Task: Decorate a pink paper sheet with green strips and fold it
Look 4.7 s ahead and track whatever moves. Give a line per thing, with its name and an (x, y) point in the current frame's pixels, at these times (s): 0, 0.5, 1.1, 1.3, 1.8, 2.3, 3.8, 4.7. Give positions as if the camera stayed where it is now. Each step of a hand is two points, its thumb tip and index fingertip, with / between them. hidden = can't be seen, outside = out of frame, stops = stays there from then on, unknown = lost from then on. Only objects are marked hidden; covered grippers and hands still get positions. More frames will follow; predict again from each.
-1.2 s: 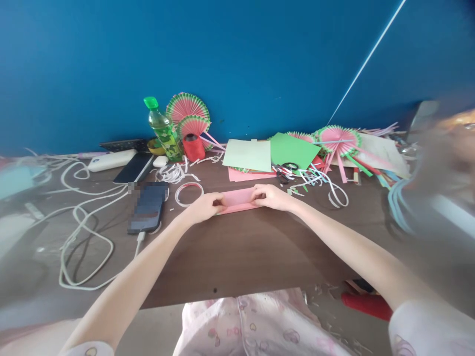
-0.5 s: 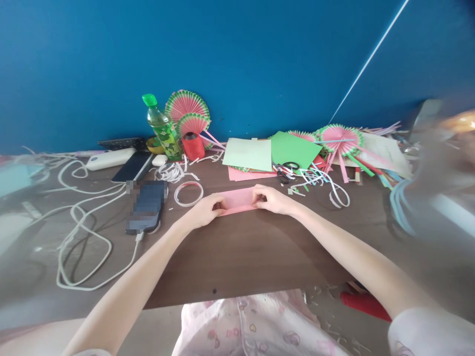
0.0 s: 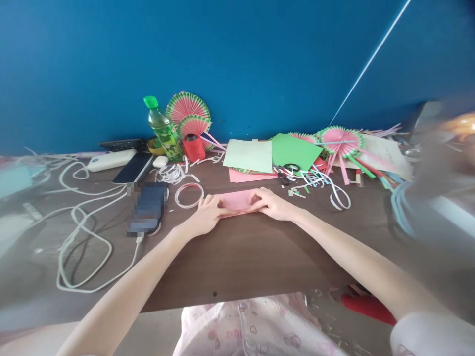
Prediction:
pink paper sheet with green strips: (239, 202) (239, 204) (238, 203) (239, 199) (241, 214) stops
left hand: (221, 212)/(238, 212) (217, 213)/(236, 214) (222, 215)/(222, 217) (220, 208)/(222, 211) (220, 202)/(222, 203) (220, 203)/(221, 206) (212, 215)/(219, 217) (226, 224)/(230, 208)
right hand: (256, 208)/(245, 215) (262, 204)/(244, 211) (259, 212)/(254, 211) (260, 205)/(258, 209) (257, 197)/(255, 201) (256, 199)/(255, 204) (267, 207)/(263, 212) (266, 217)/(254, 207)

